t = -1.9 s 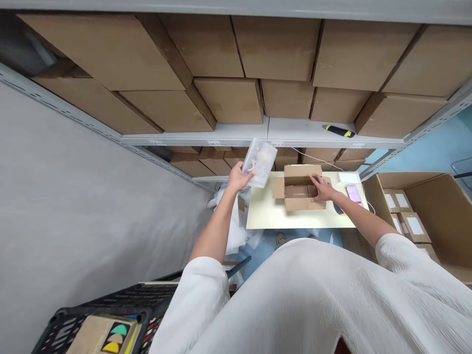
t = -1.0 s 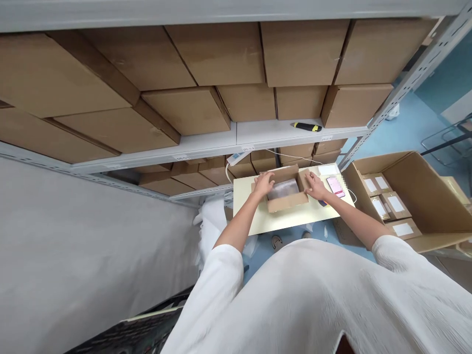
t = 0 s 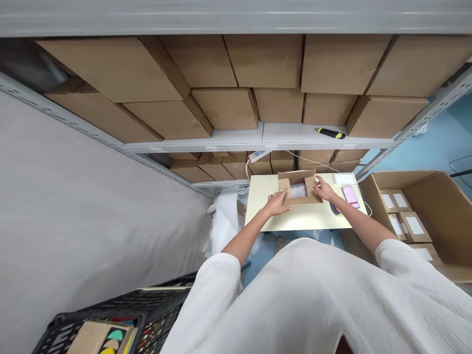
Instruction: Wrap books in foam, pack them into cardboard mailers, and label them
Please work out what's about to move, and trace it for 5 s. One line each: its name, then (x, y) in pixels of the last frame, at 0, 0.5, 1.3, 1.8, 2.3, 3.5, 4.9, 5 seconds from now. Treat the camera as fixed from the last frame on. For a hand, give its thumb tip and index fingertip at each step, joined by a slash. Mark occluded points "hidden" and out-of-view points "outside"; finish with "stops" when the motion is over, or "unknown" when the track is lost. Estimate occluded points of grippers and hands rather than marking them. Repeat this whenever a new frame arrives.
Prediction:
orange and blue tape dispenser: (335, 208) (335, 208) (338, 202) (334, 203) (333, 190) (310, 178) (304, 179) (302, 180)
left hand: (291, 210)/(289, 189) (285, 190)/(280, 175) (293, 200)/(291, 189) (290, 197)/(290, 188) (290, 198)/(290, 187) (288, 187)/(290, 182) (275, 185)/(270, 179) (273, 186)/(269, 180)
right hand: (313, 185)/(314, 175) (310, 181)/(308, 178) (325, 201)/(325, 194) (333, 210)/(334, 208) (339, 193)/(337, 194) (311, 188)/(315, 180) (311, 186)/(311, 179) (310, 186)/(308, 179)

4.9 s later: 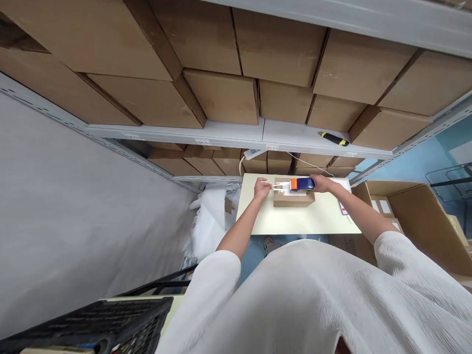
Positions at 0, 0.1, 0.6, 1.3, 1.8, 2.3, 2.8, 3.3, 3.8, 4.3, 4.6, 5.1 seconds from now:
orange and blue tape dispenser: (302, 184) (300, 184) (294, 184) (295, 186) (298, 186) (334, 189) (326, 192) (320, 192) (326, 188) (315, 165) (301, 144) (300, 136)
left hand: (271, 187)/(267, 181) (269, 188)/(265, 182) (273, 192)/(270, 186) (280, 193)/(281, 179) (280, 196)/(282, 182) (279, 196)/(281, 183) (280, 196)/(281, 184) (279, 197)/(282, 184) (280, 196)/(283, 185) (281, 196)/(284, 186) stops
right hand: (309, 192)/(309, 184) (308, 192)/(307, 184) (305, 191)/(302, 184) (304, 192)/(301, 184) (309, 194)/(306, 185) (342, 197)/(341, 190) (337, 199)/(331, 192) (330, 198)/(324, 190) (325, 197)/(331, 194) (322, 175)/(319, 166) (307, 157)/(306, 144) (306, 141)/(305, 133)

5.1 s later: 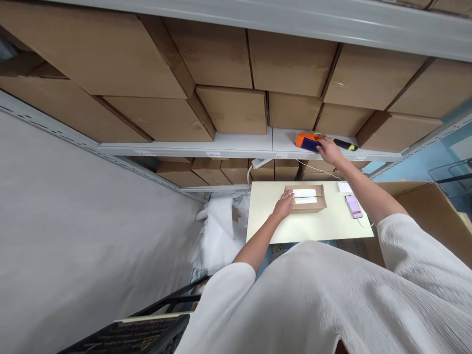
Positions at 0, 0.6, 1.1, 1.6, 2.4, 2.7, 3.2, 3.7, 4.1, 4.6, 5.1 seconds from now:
white shipping label: hidden hidden hidden hidden (343, 186) (346, 185) (348, 184) (348, 184) (340, 184) (325, 182) (321, 185)
left hand: (293, 203)/(296, 194) (294, 203)/(300, 195) (328, 202)/(333, 198) (342, 202)/(345, 198) (342, 198)/(343, 195) (346, 190)/(348, 187) (351, 187)/(352, 183) (348, 186)/(348, 182) (335, 183)/(335, 179) (328, 184)/(326, 178) (320, 183)/(314, 178)
right hand: (315, 147)/(313, 139) (338, 192)/(334, 187) (360, 202)/(356, 199) (361, 194)/(357, 193) (352, 188)/(351, 186) (355, 187)/(353, 184) (355, 184)/(354, 180) (355, 184)/(356, 183) (358, 189)/(353, 188) (352, 191)/(349, 187) (333, 187)/(331, 187)

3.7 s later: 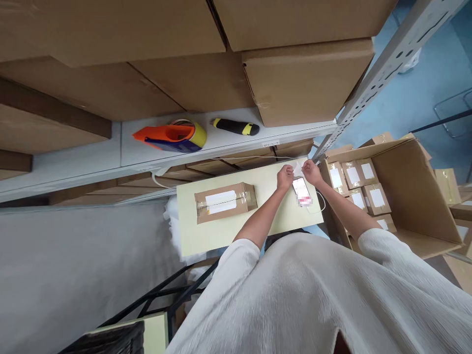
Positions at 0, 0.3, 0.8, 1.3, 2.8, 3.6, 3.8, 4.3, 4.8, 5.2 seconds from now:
small cardboard mailer box: (225, 202) (225, 202) (225, 202) (225, 202) (225, 202) (225, 202) (225, 202) (226, 205) (247, 205) (312, 206)
white shipping label: (297, 168) (290, 168) (260, 175) (242, 189) (228, 201) (225, 202) (227, 203) (227, 203) (250, 202) (314, 202)
left hand: (293, 173)/(293, 169) (274, 173)/(272, 168) (257, 181)/(252, 175) (224, 196)/(218, 188) (210, 209)/(210, 202) (224, 221)/(216, 199) (223, 221)/(212, 200) (216, 223)/(205, 204) (238, 222)/(227, 199) (294, 212)/(295, 192)
right hand: (302, 170)/(303, 168) (311, 172)/(306, 171) (301, 178)/(299, 172) (249, 195)/(252, 191) (237, 201)/(235, 194) (224, 221)/(229, 198) (232, 220)/(236, 198) (240, 212)/(249, 192) (262, 217)/(273, 199) (325, 224)/(340, 211)

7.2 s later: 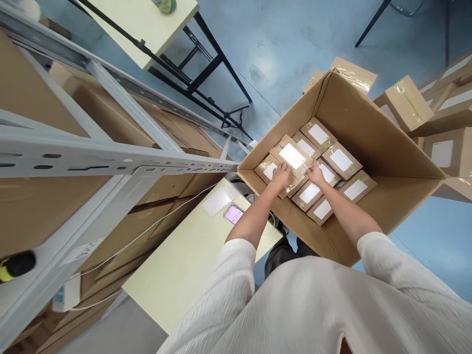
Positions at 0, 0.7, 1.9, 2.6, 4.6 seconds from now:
left hand: (289, 179)/(292, 166) (291, 189)/(295, 178) (185, 330)/(180, 316) outside outside
right hand: (306, 170)/(313, 157) (308, 187)/(308, 175) (191, 307)/(191, 297) outside unknown

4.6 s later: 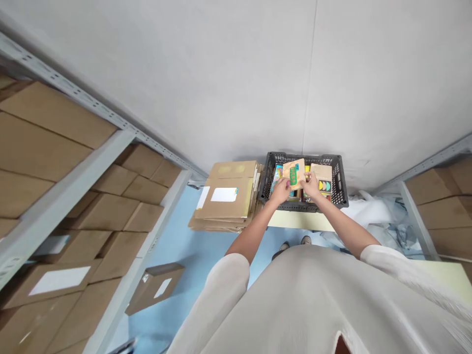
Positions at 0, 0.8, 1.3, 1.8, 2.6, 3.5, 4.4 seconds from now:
tan book with green dinosaur picture: (294, 174) (389, 234) (440, 318) (448, 324) (444, 319) (453, 321) (448, 317)
left hand: (288, 187)/(292, 184) (368, 240)/(381, 235) (419, 311)/(436, 314) (429, 319)/(438, 320) (438, 306)/(448, 307) (438, 304)/(441, 304) (418, 306)/(426, 306)

